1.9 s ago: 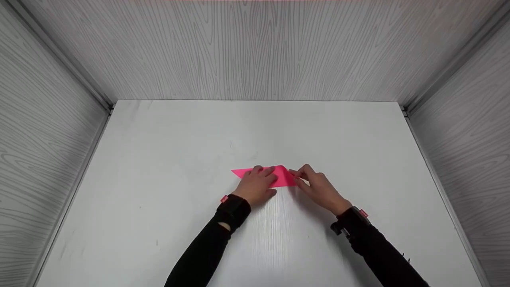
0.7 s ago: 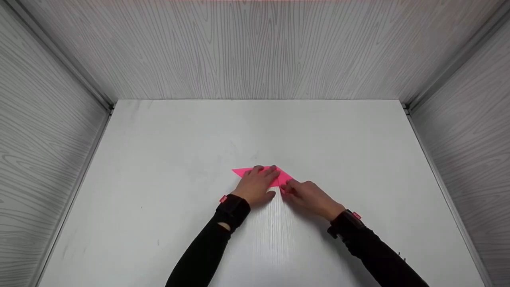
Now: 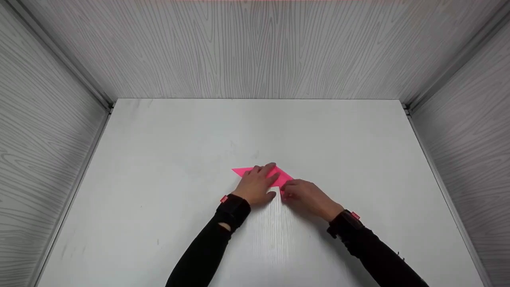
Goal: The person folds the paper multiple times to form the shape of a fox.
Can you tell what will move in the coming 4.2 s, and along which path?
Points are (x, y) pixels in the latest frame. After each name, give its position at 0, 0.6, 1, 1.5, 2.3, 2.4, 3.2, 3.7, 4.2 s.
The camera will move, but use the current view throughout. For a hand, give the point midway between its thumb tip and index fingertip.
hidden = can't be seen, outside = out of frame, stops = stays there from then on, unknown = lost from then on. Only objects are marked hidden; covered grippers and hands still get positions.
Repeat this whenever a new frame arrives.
right hand: (281, 195) (281, 197) (282, 202) (283, 201) (282, 166) (281, 166) (293, 174) (301, 180) (291, 174)

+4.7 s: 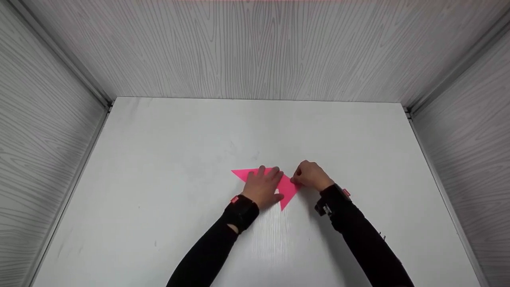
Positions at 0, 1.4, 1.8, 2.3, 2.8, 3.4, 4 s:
pink origami paper: (284, 183) (281, 182) (281, 182) (281, 182) (281, 182) (278, 184) (273, 180)
left hand: (278, 181) (275, 179) (275, 179) (276, 179) (276, 179) (276, 179) (266, 174)
right hand: (291, 176) (286, 170) (298, 180) (301, 184) (293, 177) (279, 175) (278, 175)

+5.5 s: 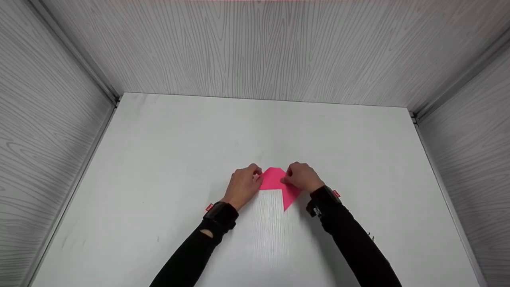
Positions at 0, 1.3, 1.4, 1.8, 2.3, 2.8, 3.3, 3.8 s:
pink origami paper: (276, 181) (283, 186) stops
left hand: (259, 172) (271, 190) (272, 190) (271, 191) (274, 194) stops

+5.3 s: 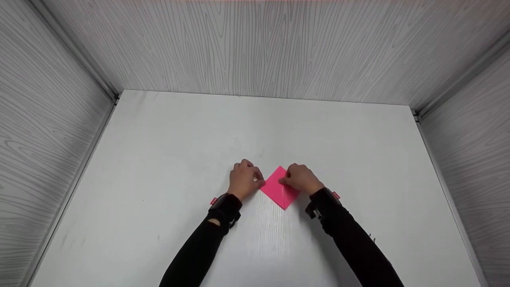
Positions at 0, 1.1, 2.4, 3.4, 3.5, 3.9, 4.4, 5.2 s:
left hand: (259, 178) (269, 163) (254, 180) (255, 179) (255, 179) (257, 174) (266, 166) (256, 179)

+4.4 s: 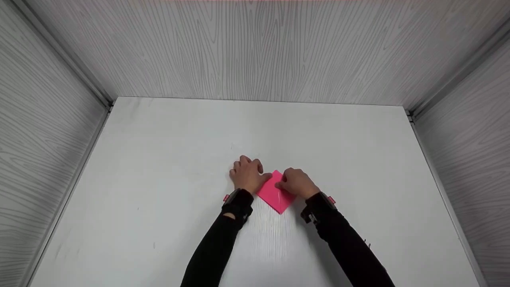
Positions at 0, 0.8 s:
left hand: (262, 170) (252, 183)

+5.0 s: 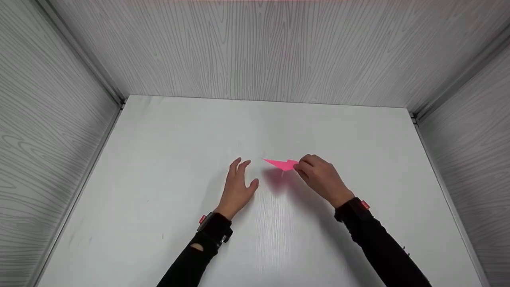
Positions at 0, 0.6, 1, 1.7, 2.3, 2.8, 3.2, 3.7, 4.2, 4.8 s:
pink origami paper: (284, 165) (282, 176) (281, 183) stops
left hand: (250, 167) (251, 168) (250, 168) (246, 170) (259, 175) (271, 185) (271, 189) (273, 191) (267, 186) (254, 176)
right hand: (293, 166) (291, 181) (289, 190) (287, 193) (287, 183) (285, 188) stops

